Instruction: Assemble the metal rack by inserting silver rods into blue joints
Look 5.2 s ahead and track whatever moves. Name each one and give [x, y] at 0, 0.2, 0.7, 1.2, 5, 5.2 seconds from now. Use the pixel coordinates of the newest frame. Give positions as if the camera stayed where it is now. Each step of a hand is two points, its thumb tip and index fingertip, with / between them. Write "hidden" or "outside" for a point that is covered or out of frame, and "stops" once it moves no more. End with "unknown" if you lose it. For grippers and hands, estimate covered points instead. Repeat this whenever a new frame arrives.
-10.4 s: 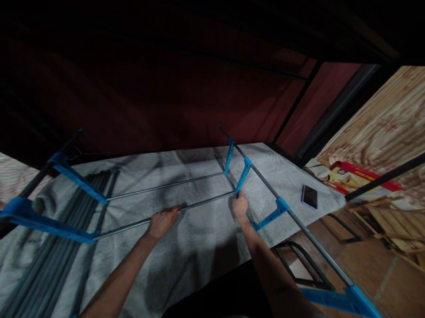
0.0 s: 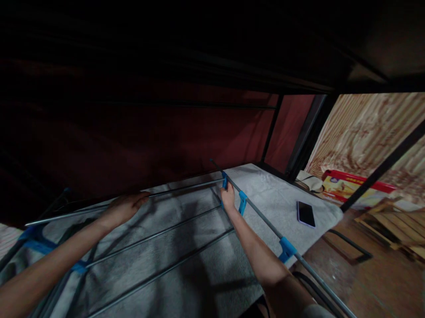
metal rack frame with blue joints: [173, 265] [162, 273] [167, 275] [163, 279] [176, 264] [170, 273]
silver rod: [143, 196] [144, 197] [155, 198] [156, 200] [162, 198] [159, 201]
left hand: [146, 199]/[150, 197] [149, 201]/[154, 196] [149, 206]/[156, 197] [20, 224]/[31, 237] unknown
right hand: [223, 189]/[223, 178] [222, 192]/[227, 181] [179, 202]/[171, 191] [131, 213]/[120, 205] [224, 201]/[229, 189] [222, 210]/[228, 196]

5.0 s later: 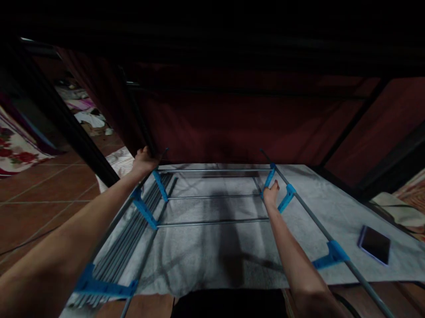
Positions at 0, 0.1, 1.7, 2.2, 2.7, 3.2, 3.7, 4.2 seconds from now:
silver rod: [215, 170] [216, 170] [219, 171] [219, 170] [219, 170] [223, 167] stops
right hand: [266, 190]/[274, 180] [262, 196]/[271, 187] [261, 199]/[264, 195] [271, 232]/[277, 223] [271, 224]/[272, 219] [274, 219]/[276, 217] [272, 219]/[275, 218] unknown

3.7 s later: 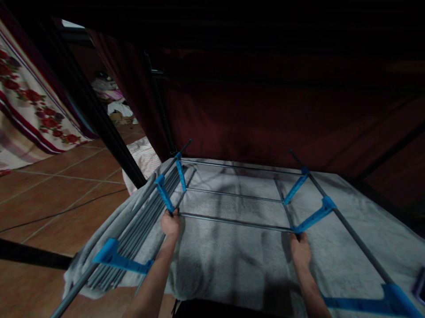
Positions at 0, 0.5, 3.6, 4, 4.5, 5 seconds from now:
silver rod: hidden hidden hidden [218, 244] [228, 252] [235, 251]

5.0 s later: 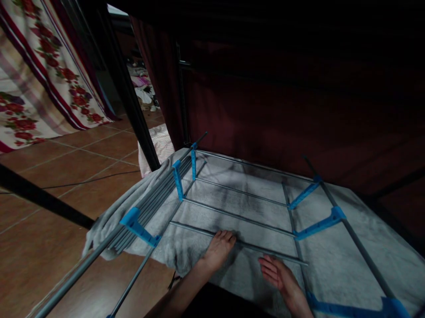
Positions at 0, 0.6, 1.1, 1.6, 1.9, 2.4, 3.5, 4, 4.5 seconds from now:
silver rod: [236, 242] [237, 241] [233, 242] [230, 244] [230, 246] [231, 245] [213, 207] [220, 199] [230, 192]
left hand: [230, 246]/[237, 242] [177, 212]/[175, 208] [175, 215]/[174, 212] [174, 217]/[173, 212] [175, 217]/[173, 211] [183, 218]/[181, 209] [219, 214]/[222, 210] [225, 201]/[226, 198] [237, 194]/[236, 190]
right hand: [274, 259]/[266, 259] [294, 249]/[299, 243] [301, 257]/[299, 245] [304, 265]/[301, 250] [303, 267]/[301, 252] [296, 260]/[300, 251] [285, 227]/[285, 215] [291, 215]/[296, 210] [303, 209]/[308, 203]

